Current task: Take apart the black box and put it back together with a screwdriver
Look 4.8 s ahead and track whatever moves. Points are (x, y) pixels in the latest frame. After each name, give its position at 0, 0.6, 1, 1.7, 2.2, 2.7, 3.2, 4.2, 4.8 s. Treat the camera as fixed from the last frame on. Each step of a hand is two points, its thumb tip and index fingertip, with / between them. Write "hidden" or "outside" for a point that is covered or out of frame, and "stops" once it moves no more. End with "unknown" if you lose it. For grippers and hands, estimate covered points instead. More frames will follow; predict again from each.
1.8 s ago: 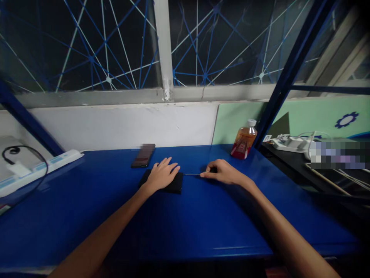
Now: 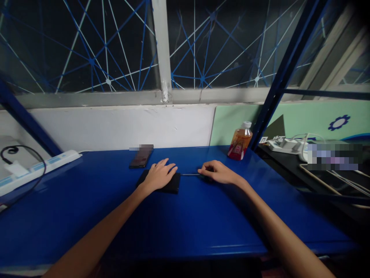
left hand: (177, 168)/(176, 166) (176, 168)/(176, 165) (176, 168)/(176, 165) (176, 168)/(176, 165) (176, 169)/(176, 165) (176, 169)/(176, 165) (176, 169)/(176, 165) (179, 171)/(183, 168) (182, 176)/(185, 178)
right hand: (198, 171)/(205, 177) (198, 175)/(205, 177) (199, 179)/(207, 179) (200, 180)/(204, 177) (199, 179)/(209, 180) (198, 175)/(208, 180) (199, 175)/(203, 176) (200, 175)/(206, 175) (202, 172)/(208, 172)

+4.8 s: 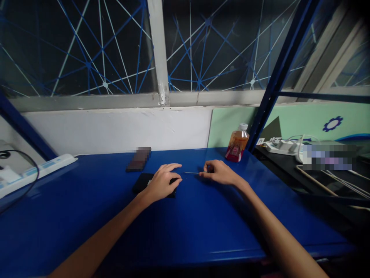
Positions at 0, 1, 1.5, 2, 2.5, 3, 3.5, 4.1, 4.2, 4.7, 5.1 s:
green-handled screwdriver: (202, 173) (196, 188) (195, 189) (195, 189) (198, 189) stops
black box casing: (153, 185) (160, 186) stops
left hand: (180, 179)/(183, 181) (176, 177)/(176, 171) (177, 177)/(177, 171) (177, 178)/(177, 172) (176, 176)/(176, 170) (172, 169)/(174, 168) stops
right hand: (200, 174)/(206, 174) (195, 189)/(202, 194) (195, 191)/(202, 195) (194, 190)/(203, 194) (193, 184)/(204, 194) (195, 195)/(205, 192) (194, 188)/(208, 188) (196, 187)/(205, 190) (196, 190)/(206, 189) (196, 191)/(208, 192) (193, 192)/(205, 193)

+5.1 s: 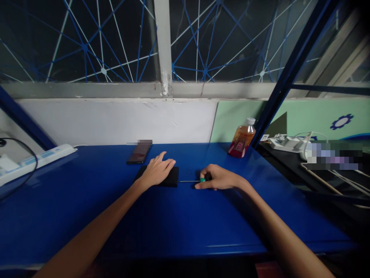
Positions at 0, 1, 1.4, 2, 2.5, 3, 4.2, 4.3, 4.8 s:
left hand: (174, 162)/(174, 164) (173, 163)/(175, 163) (172, 164)/(175, 163) (173, 164)/(175, 163) (174, 163)/(175, 162) (174, 163)/(175, 163) (175, 163)/(175, 162) (175, 164)/(176, 162) (175, 160)/(179, 155)
right hand: (196, 187)/(207, 188) (198, 180)/(208, 187) (197, 185)/(206, 183) (198, 189)/(201, 181) (200, 188)/(207, 184) (198, 180)/(204, 181) (197, 181)/(204, 184) (198, 182)/(205, 185) (199, 181)/(209, 180)

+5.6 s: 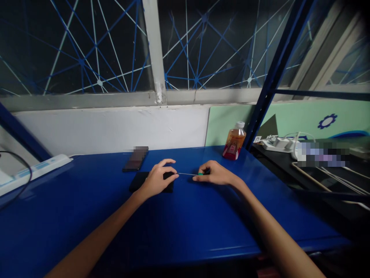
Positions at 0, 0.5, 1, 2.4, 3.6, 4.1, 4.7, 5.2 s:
green-handled screwdriver: (198, 175) (203, 167) (205, 167) (198, 171) (198, 170) (190, 168) (211, 178) (211, 178)
black box casing: (151, 182) (151, 182) (157, 182) (151, 183) (164, 177) (161, 177) stops
left hand: (177, 175)/(177, 176) (180, 177)/(183, 172) (171, 171)/(171, 166) (164, 189)/(166, 173) (171, 184)/(173, 171) (168, 186)/(167, 171) (168, 182)/(166, 172) (170, 187)/(166, 174)
right hand: (194, 178)/(205, 181) (200, 170)/(214, 173) (201, 171)/(210, 175) (194, 175)/(199, 169) (196, 172)/(201, 171) (183, 179)/(185, 166) (177, 184)/(171, 172) (176, 187)/(171, 173)

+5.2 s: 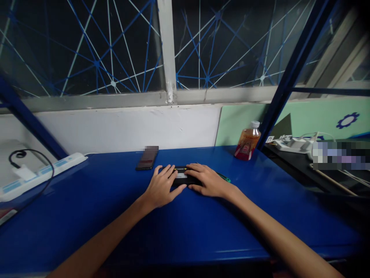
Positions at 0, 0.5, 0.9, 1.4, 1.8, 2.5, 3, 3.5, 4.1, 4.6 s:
black box casing: (183, 175) (183, 175) (183, 175) (184, 175) (183, 174) (182, 171) (182, 170) (181, 168) stops
left hand: (184, 186)/(179, 173) (182, 183)/(177, 170) (181, 182)/(175, 171) (181, 184)/(176, 170) (182, 185)/(176, 171) (183, 192)/(175, 174) (182, 189)/(176, 172) (181, 189)/(176, 172) (175, 186)/(170, 172) (171, 185)/(167, 171)
right hand: (191, 187)/(184, 173) (192, 188)/(189, 169) (192, 189)/(189, 172) (192, 190)/(188, 169) (192, 189)/(188, 168) (192, 193)/(189, 171) (192, 191)/(191, 172) stops

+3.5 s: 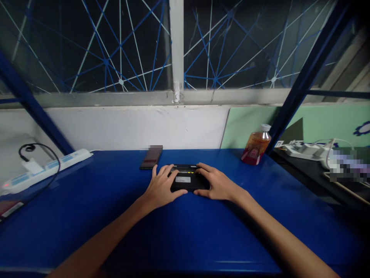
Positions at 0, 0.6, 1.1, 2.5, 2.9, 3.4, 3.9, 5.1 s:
left hand: (185, 191)/(180, 173) (179, 188)/(174, 172) (175, 186)/(172, 171) (172, 190)/(169, 174) (171, 191)/(168, 176) (172, 195)/(167, 179) (170, 185)/(167, 175) (171, 194)/(176, 173)

